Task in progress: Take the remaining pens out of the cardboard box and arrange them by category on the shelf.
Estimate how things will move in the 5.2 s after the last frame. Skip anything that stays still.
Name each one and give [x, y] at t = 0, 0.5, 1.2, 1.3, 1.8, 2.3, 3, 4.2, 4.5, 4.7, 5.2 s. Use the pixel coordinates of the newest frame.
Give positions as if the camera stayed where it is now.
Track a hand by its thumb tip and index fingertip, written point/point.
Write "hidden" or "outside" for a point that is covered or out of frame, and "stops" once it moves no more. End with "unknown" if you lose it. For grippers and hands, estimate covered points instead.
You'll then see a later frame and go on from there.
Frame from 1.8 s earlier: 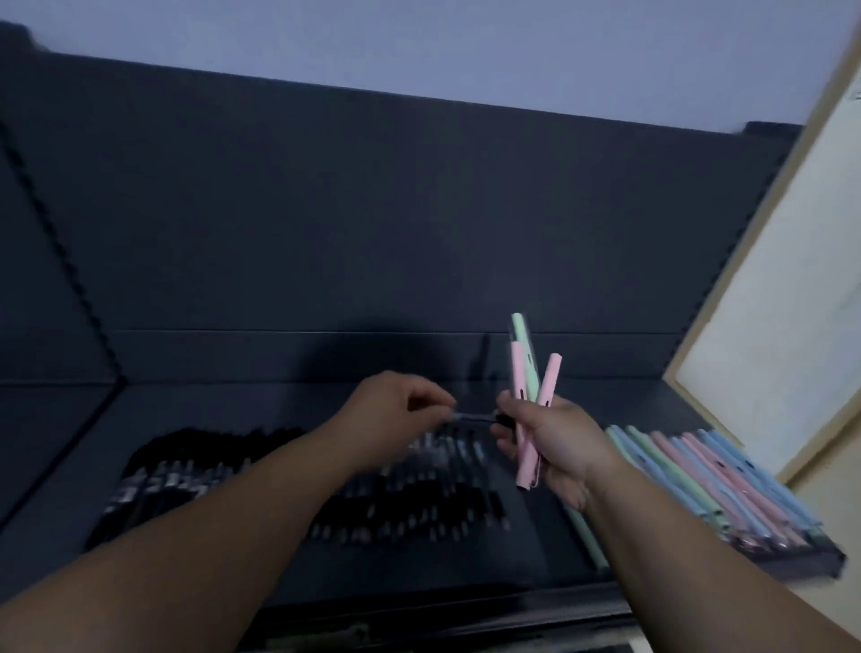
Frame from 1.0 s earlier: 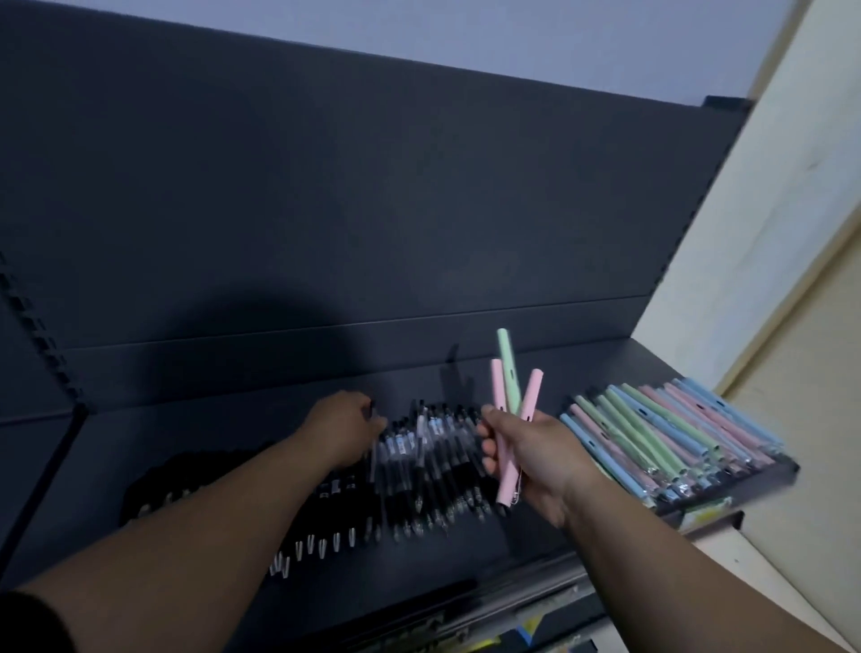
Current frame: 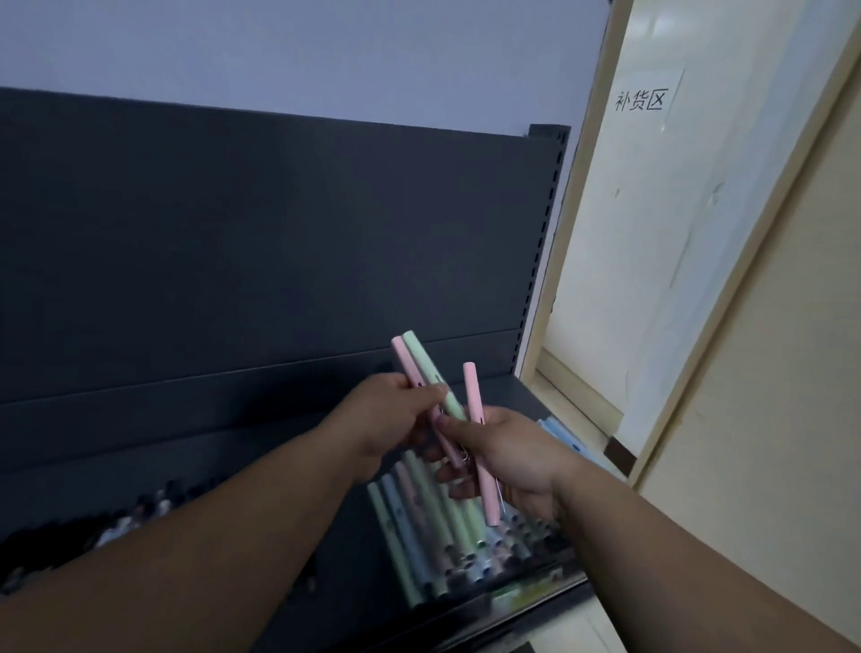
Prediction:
pink and green pen pair: [428, 390] [525, 449] [517, 471] [517, 471] [517, 471] hidden hidden hidden hidden hidden hidden
pink pen: [482, 443] [586, 443] [546, 460] [546, 460] [546, 460] hidden hidden hidden hidden hidden hidden
left hand: [446, 390]/[447, 409] [523, 439]/[526, 446] [564, 487]/[520, 438] [574, 488]/[523, 438] [561, 479]/[519, 432] outside unknown
right hand: [432, 413]/[423, 437] [552, 423]/[550, 438] [550, 455]/[529, 435] [552, 450]/[528, 433] [543, 447]/[531, 423] outside/[184, 621] unknown

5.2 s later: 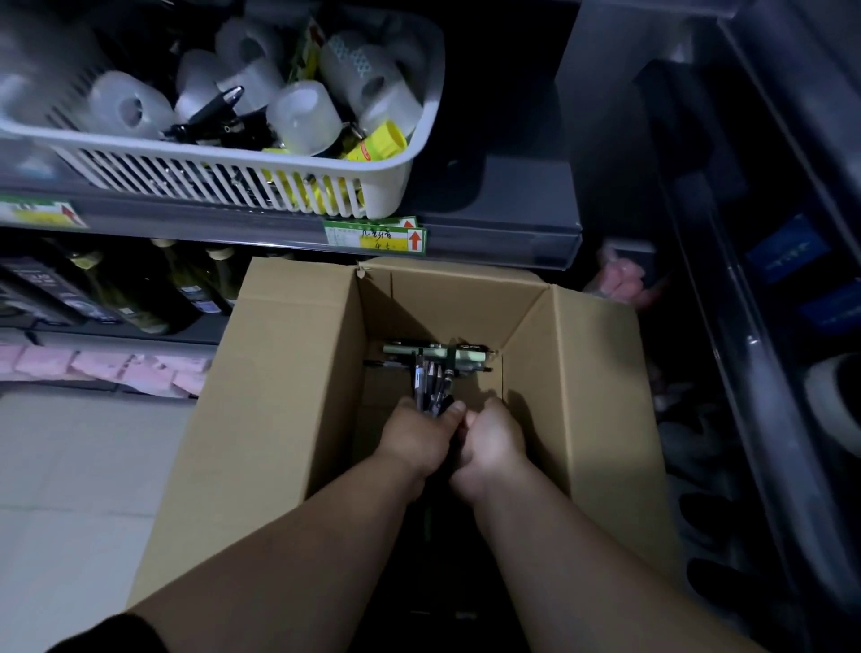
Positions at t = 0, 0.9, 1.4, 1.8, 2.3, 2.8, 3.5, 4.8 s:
bunch of black and clear pens: [429, 401] [385, 420] [420, 412] [381, 434] [367, 428] [389, 407] [382, 434] [357, 395]
pastel green pen: [437, 353] [429, 361] [460, 429] [437, 455] [410, 487] [398, 484] [370, 477] [332, 423]
pastel green pen: hidden [431, 534] [410, 535] [379, 557] [374, 538] [382, 548] [393, 562] [352, 509]
black pen with silver tip: hidden [387, 387] [445, 350] [405, 355] [380, 340] [387, 347] [366, 325] [347, 255]
left hand: [458, 400]/[441, 410] [405, 413]/[388, 417] [445, 405]/[439, 400] [414, 412]/[410, 408] [393, 401]/[396, 395] [415, 383]/[424, 379] [440, 417]/[431, 402] [417, 373]/[405, 327]
right hand: [487, 395]/[438, 404] [449, 395]/[453, 374] [465, 453]/[469, 446] [435, 562]/[440, 541] [425, 491]/[435, 484] [424, 406]/[407, 389] [390, 453]/[420, 373] [452, 408]/[481, 400]

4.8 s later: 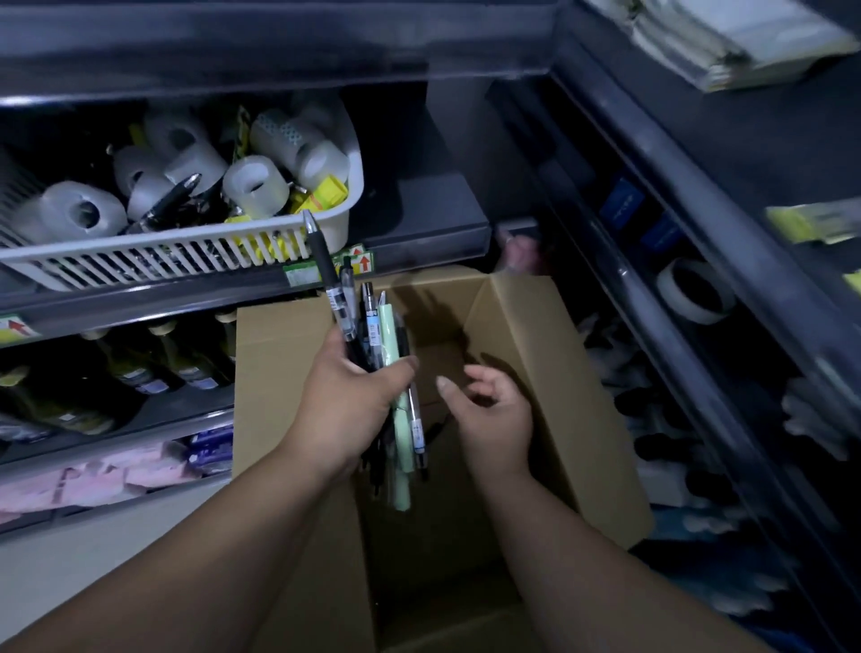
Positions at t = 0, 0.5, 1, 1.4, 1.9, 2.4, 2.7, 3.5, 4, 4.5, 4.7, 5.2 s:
bunch of black and clear pens: [373, 390] outside hidden hidden hidden hidden hidden hidden hidden hidden hidden hidden
pastel green pen: [396, 388] outside hidden hidden hidden hidden hidden hidden hidden hidden hidden hidden
pastel green pen: [400, 474] outside hidden hidden hidden hidden hidden hidden hidden hidden hidden hidden
black pen with silver tip: [332, 285] outside hidden hidden hidden hidden hidden hidden hidden hidden hidden hidden
left hand: [414, 358]/[391, 328] outside unknown
right hand: [440, 382]/[460, 368] outside unknown

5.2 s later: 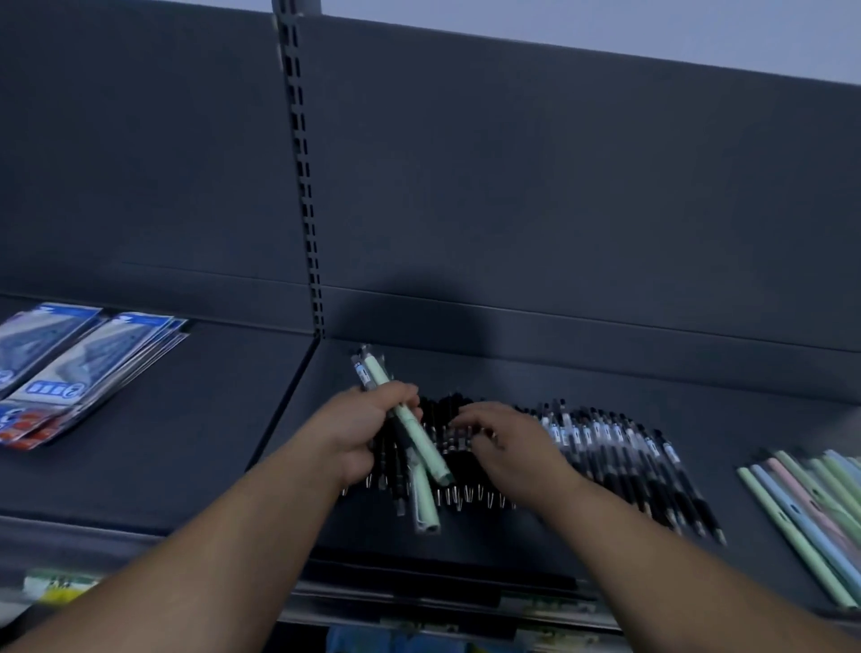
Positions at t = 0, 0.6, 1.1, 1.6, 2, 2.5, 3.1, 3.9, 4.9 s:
bunch of black and clear pens: [385, 431] [538, 405] [802, 476] [856, 490] outside outside [807, 452] [648, 423] [714, 425]
pastel green pen: [408, 419] [569, 375] outside outside outside outside outside hidden hidden
pastel green pen: [422, 491] [596, 452] outside outside hidden hidden hidden hidden hidden
clear gel pen: hidden [503, 364] [759, 427] [816, 444] [838, 447] outside [774, 432] hidden [637, 385]
black pen with silver tip: hidden hidden hidden hidden hidden hidden hidden [608, 388] [675, 385]
clear gel pen: hidden hidden hidden hidden hidden hidden hidden [651, 389] [727, 377]
left hand: [419, 392]/[418, 399] [579, 368]/[582, 386] [830, 456]/[841, 464] outside outside outside [827, 434]/[843, 446] [636, 408]/[645, 415] [665, 399]/[666, 409]
right hand: [475, 432]/[450, 424] [600, 401]/[573, 421] outside outside outside outside [825, 494]/[802, 492] [637, 435]/[630, 449] [692, 419]/[690, 433]

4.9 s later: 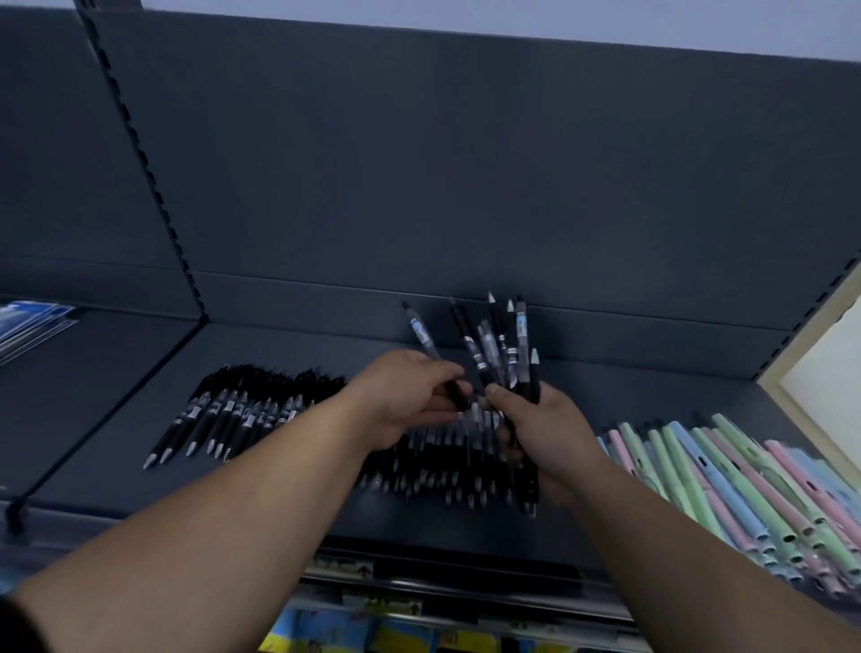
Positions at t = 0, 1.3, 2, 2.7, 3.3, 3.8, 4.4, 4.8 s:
bunch of black and clear pens: [509, 390] [552, 421] [362, 381] [369, 384] [513, 397] [519, 399] [481, 391] [402, 399]
black pen with silver tip: [475, 353] [467, 385] [204, 386] hidden hidden hidden hidden hidden
clear gel pen: [492, 357] [518, 388] [333, 352] [333, 352] [451, 388] hidden hidden hidden
black pen with silver tip: hidden [527, 371] [342, 341] [334, 329] [478, 358] [470, 355] [373, 336] [243, 377]
clear gel pen: [522, 343] [565, 373] [369, 331] [371, 332] [517, 343] [515, 341] [475, 335] [386, 348]
black pen with silver tip: [534, 404] [571, 449] [376, 380] [380, 390] [523, 405] [528, 400] [489, 387] [412, 392]
left hand: [459, 365]/[463, 376] [478, 363]/[481, 378] [220, 369]/[213, 372] [326, 329]/[334, 346] [456, 380]/[448, 373] [457, 338]/[458, 349] [362, 325]/[386, 314] [281, 374]/[283, 374]
right hand: [488, 385]/[487, 399] [520, 412]/[519, 431] [334, 375]/[335, 382] [338, 375]/[333, 380] [488, 387]/[484, 397] [485, 380]/[480, 383] [448, 368]/[444, 373] [372, 371]/[372, 389]

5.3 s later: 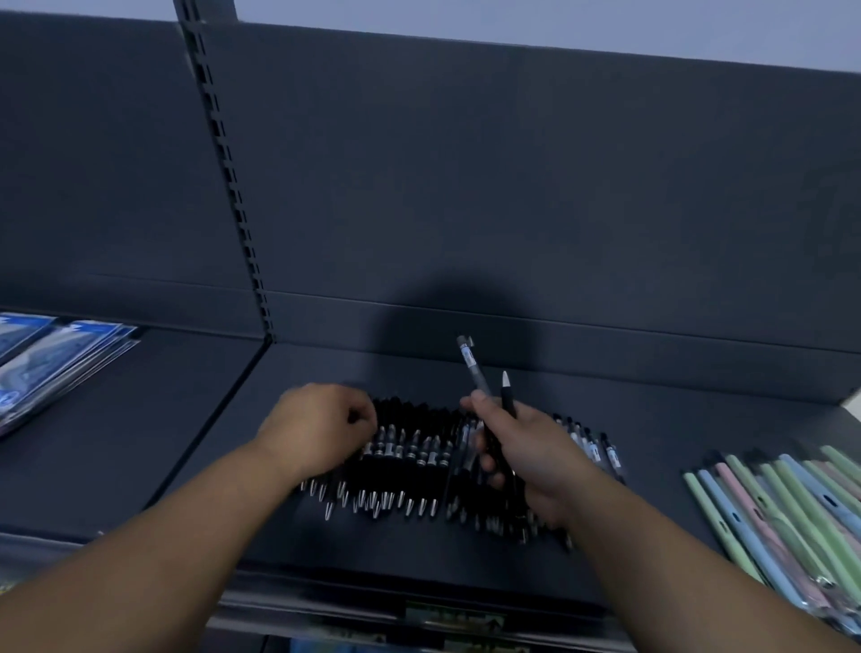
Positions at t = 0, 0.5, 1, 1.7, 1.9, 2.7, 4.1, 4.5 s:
bunch of black and clear pens: [496, 424] [565, 411] [603, 443] hidden hidden hidden hidden hidden
clear gel pen: [474, 369] [469, 361] [508, 435] hidden hidden hidden hidden hidden
black pen with silver tip: hidden [544, 371] [566, 388] [392, 371] [315, 400] hidden hidden hidden
black pen with silver tip: [510, 417] [574, 412] [611, 437] [512, 373] [438, 398] hidden hidden hidden
left hand: [366, 418]/[374, 427] [479, 347]/[479, 361] [519, 423]/[503, 405] [389, 383]/[392, 389] [324, 396]/[321, 411] [348, 519]/[353, 428] [481, 477]/[481, 427] [493, 480]/[482, 457]
right hand: [471, 393]/[460, 405] [548, 380]/[528, 412] [573, 410]/[557, 408] [511, 327]/[495, 356] [415, 391]/[404, 386] [371, 468]/[398, 424] [493, 446]/[512, 406] [537, 450]/[549, 413]

